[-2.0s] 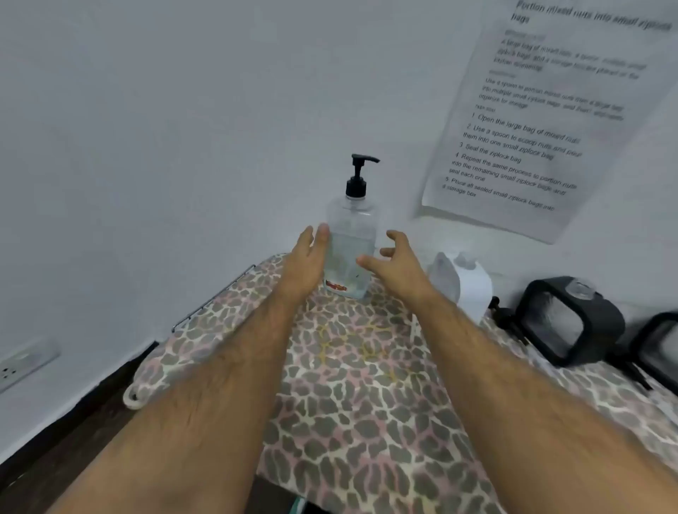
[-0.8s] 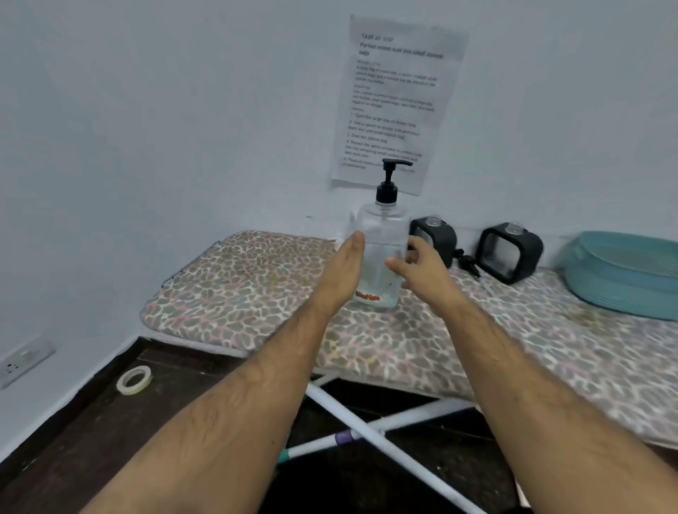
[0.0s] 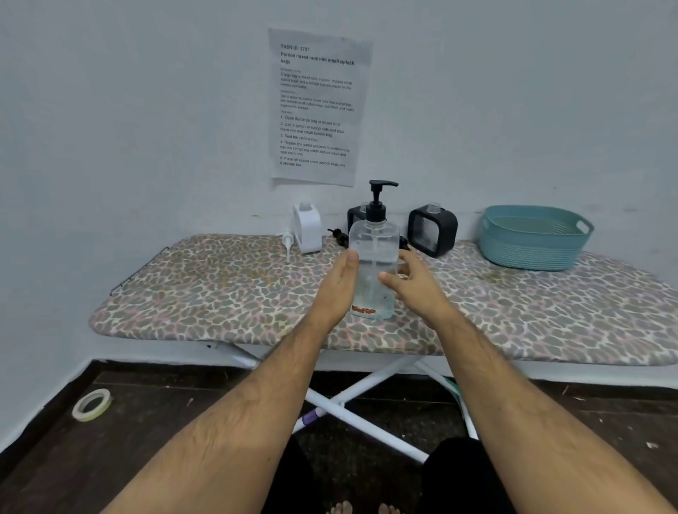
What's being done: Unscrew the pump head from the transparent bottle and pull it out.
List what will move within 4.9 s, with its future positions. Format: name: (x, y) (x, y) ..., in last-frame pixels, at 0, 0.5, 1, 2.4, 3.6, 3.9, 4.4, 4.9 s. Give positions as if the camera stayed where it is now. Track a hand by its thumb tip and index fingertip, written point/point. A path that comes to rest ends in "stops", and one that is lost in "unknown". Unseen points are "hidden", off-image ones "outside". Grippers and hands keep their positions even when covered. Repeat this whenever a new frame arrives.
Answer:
left hand: (359, 242)/(374, 247) (354, 216)/(349, 209) (375, 220)/(371, 202) (369, 217)/(367, 197) (391, 218)/(371, 184) (383, 223)/(364, 188) (374, 224)/(364, 190) (378, 220)/(358, 176)
right hand: (379, 273)/(385, 251) (401, 203)/(387, 210) (398, 222)/(383, 221) (398, 228)/(382, 225) stops

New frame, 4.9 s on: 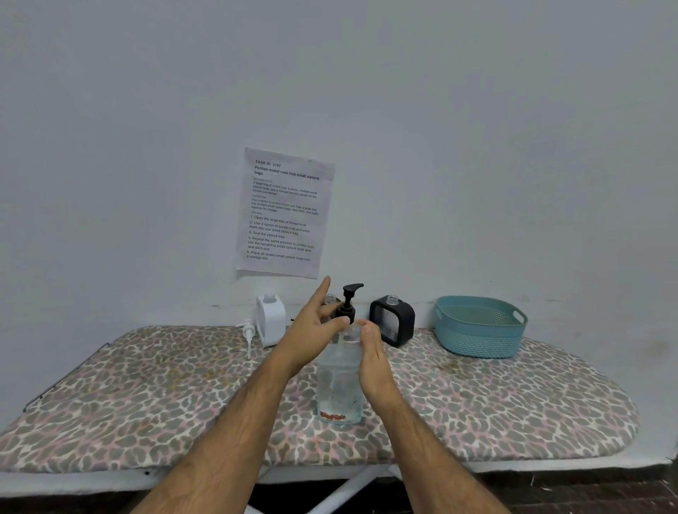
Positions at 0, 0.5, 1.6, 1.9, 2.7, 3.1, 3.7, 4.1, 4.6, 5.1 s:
black pump head with long tube: (347, 306) (346, 307) (331, 265) (317, 237) (306, 217) (297, 219) (186, 246) (152, 288) (159, 320) (156, 335)
left hand: (346, 320)/(326, 277) (344, 322)/(334, 288) (343, 281)/(335, 265) (330, 253)/(321, 235) (317, 231)/(306, 212) (311, 234)/(301, 217) (203, 246)/(203, 245) (168, 285)/(165, 287) (170, 319)/(172, 324) (171, 332)/(160, 342)
right hand: (366, 327)/(348, 324) (365, 328)/(347, 325) (366, 325)/(350, 324) (366, 325)/(350, 324) (368, 327)/(351, 323) (368, 328)/(353, 322) (366, 324)/(349, 324) (364, 323)/(352, 320) (320, 368)/(369, 343) (226, 389)/(245, 356)

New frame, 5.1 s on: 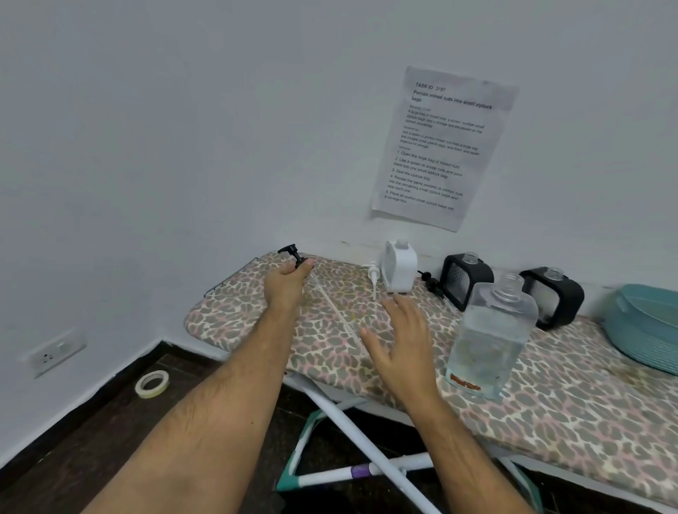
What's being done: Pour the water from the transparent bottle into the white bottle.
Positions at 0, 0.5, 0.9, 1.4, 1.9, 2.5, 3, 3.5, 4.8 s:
large transparent bottle: (492, 340) (492, 340) (492, 340) (492, 340) (492, 340) (489, 337) (535, 340) (540, 336) (540, 336)
black pump head with long tube: (299, 259) (273, 258) (280, 282) stops
white square bottle: (398, 267) (398, 267) (398, 267) (398, 267) (398, 267) (398, 267) (398, 267) (398, 267) (406, 280)
left hand: (314, 259)/(301, 266) (284, 257)/(277, 273) (286, 283)/(273, 296) (322, 280)/(315, 275) (430, 299)/(430, 295) (477, 329)/(472, 293) (520, 333)/(512, 299) (448, 317)/(441, 301) (382, 285)/(369, 268)
right hand: (364, 325)/(382, 298) (312, 298)/(311, 285) (301, 308)/(302, 311) (326, 303)/(328, 292) (441, 298)/(437, 292) (489, 342)/(502, 312) (537, 345)/(546, 316) (502, 315)/(518, 311) (407, 294)/(422, 282)

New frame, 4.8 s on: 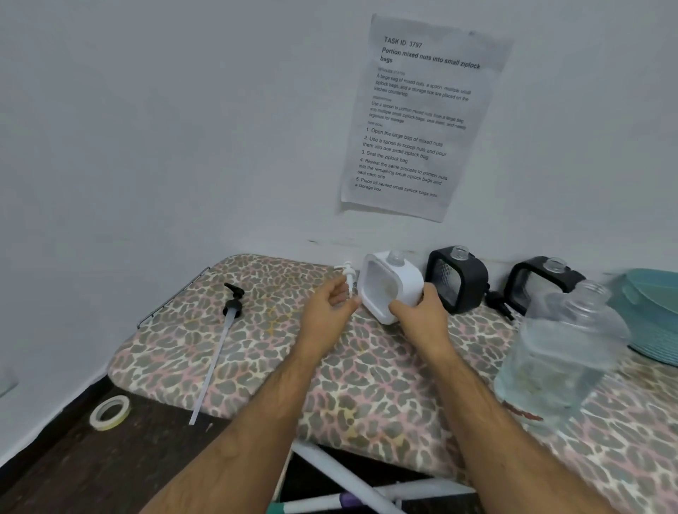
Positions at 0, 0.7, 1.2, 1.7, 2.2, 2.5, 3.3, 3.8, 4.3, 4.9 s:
large transparent bottle: (558, 357) (558, 357) (558, 357) (558, 357) (553, 363) (541, 367) (543, 401) (546, 407) (552, 407) (561, 403)
white square bottle: (389, 287) (428, 370) (428, 364) (437, 360) (436, 360) (437, 359) (433, 357) (441, 360) stops
left hand: (360, 297)/(343, 275) (424, 381)/(402, 344) (436, 373)/(400, 343) (450, 377)/(417, 338) (449, 383)/(419, 341) (450, 383)/(417, 340) (450, 384)/(415, 345) (464, 390)/(420, 341) (460, 394)/(422, 343) (459, 394)/(422, 344)
right hand: (390, 305)/(408, 287) (462, 391)/(445, 338) (554, 396)/(559, 394) (542, 381)/(597, 337) (515, 392)/(546, 353) (510, 398)/(548, 350) (536, 442)/(552, 348) (541, 446)/(556, 349) (549, 441)/(560, 346) (556, 442)/(565, 340)

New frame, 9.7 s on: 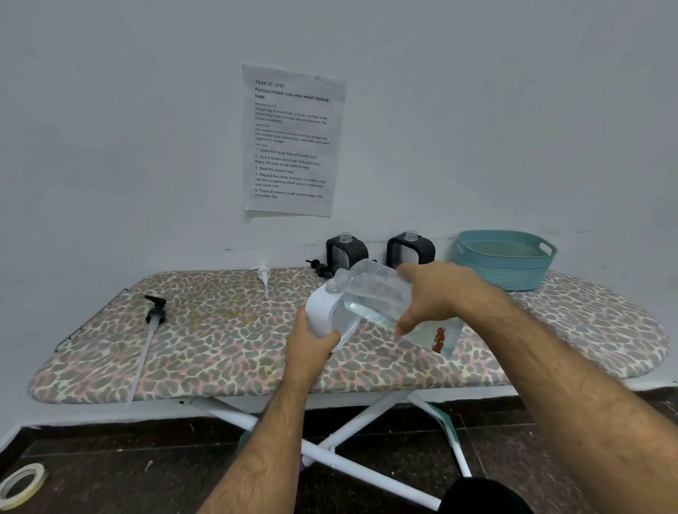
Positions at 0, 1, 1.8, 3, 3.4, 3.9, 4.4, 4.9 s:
left hand: (339, 331)/(318, 302) (341, 332)/(318, 304) (337, 319)/(309, 299) (336, 319)/(309, 298) (334, 319)/(308, 297) stops

